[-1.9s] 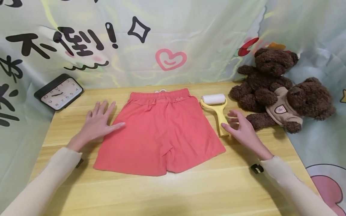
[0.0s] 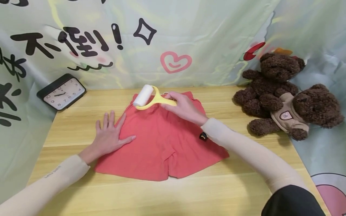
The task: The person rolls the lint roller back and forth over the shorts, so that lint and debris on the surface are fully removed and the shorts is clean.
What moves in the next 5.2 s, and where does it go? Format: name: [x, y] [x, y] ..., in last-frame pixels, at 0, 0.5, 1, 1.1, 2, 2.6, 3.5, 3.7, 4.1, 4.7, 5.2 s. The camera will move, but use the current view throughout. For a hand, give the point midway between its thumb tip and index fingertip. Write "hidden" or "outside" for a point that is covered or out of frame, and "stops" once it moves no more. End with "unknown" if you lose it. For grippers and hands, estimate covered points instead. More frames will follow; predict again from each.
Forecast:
yellow lint roller: [154, 100] [139, 102] [139, 102] [139, 102] [154, 102] [169, 101] [188, 99] [193, 99] [202, 99] [215, 100] [223, 99]
right hand: [166, 105] [150, 105] [149, 106] [149, 105] [163, 103] [178, 101] [200, 101] [205, 101] [214, 101] [227, 101] [236, 101]

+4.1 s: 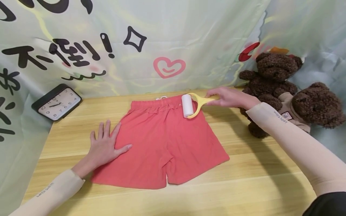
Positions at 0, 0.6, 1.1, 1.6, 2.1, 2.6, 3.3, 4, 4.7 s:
yellow lint roller: [198, 103] [212, 103] [220, 102] [211, 104] [193, 109] [167, 114] [132, 126] [128, 128] [139, 127]
right hand: [210, 104] [224, 104] [233, 103] [225, 107] [205, 114] [179, 119] [143, 129] [138, 131] [150, 130]

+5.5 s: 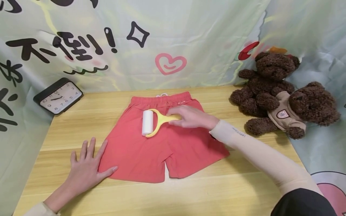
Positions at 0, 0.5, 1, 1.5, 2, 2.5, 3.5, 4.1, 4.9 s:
yellow lint roller: [158, 120] [171, 119] [182, 118] [194, 116] [207, 115] [212, 114] [234, 113] [223, 113] [166, 130]
right hand: [171, 122] [183, 120] [194, 118] [207, 117] [221, 116] [225, 115] [249, 115] [237, 116] [178, 134]

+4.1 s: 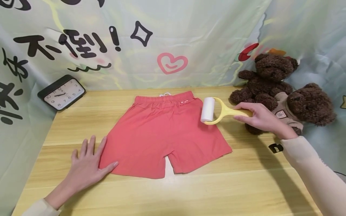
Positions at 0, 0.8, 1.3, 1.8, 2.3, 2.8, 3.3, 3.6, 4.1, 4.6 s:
yellow lint roller: [222, 112] [167, 127] [131, 134] [121, 133] [125, 133] [138, 134] [156, 134] [164, 133] [180, 131] [193, 130]
left hand: [113, 151] [107, 158] stops
right hand: [237, 115] [179, 131] [142, 138] [132, 138] [136, 137] [150, 137] [169, 136] [178, 135] [192, 132] [206, 129]

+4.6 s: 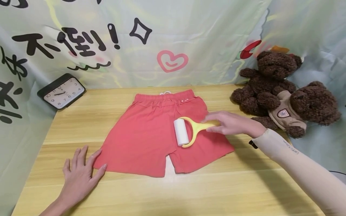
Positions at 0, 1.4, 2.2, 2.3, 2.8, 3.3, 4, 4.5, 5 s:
yellow lint roller: [194, 129] [225, 126] [246, 122] [248, 120] [233, 119] [209, 122] [164, 136] [132, 147] [111, 155]
left hand: [105, 159] [105, 159] [105, 159] [105, 159] [100, 158] [99, 159] [99, 159] [96, 153] [94, 150]
right hand: [207, 128] [239, 127] [263, 123] [264, 122] [249, 122] [225, 127] [177, 142] [143, 152] [124, 159]

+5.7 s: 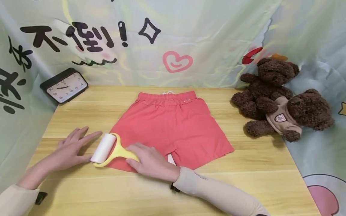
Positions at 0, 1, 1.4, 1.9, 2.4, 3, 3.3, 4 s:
yellow lint roller: [116, 151] [136, 154] [149, 155] [167, 153] [181, 153] [196, 151] [205, 151] [223, 151]
left hand: [100, 146] [106, 151] stops
right hand: [128, 157] [148, 159] [162, 159] [180, 157] [194, 154] [210, 154] [219, 153] [238, 155]

